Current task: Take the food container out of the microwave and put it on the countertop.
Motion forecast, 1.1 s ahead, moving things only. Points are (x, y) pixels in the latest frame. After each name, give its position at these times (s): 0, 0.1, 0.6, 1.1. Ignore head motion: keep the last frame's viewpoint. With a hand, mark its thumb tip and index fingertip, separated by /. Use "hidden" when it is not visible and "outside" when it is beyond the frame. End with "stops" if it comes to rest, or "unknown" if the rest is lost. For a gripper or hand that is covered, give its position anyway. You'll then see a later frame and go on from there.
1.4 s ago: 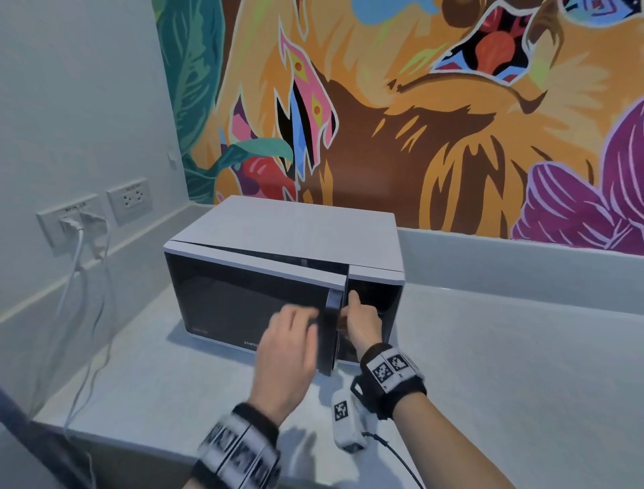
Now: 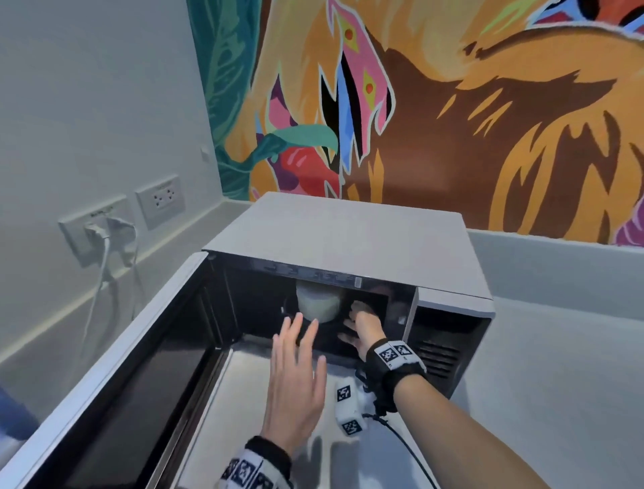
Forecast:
round translucent food container: (319, 301) (319, 301) (320, 303) (340, 346)
left hand: (322, 355)/(313, 316) (312, 309)/(299, 297) (300, 307)/(297, 318) (330, 349)/(314, 338)
right hand: (351, 307)/(348, 302) (349, 302)/(343, 301) (336, 291)/(331, 291) (362, 360)/(358, 349)

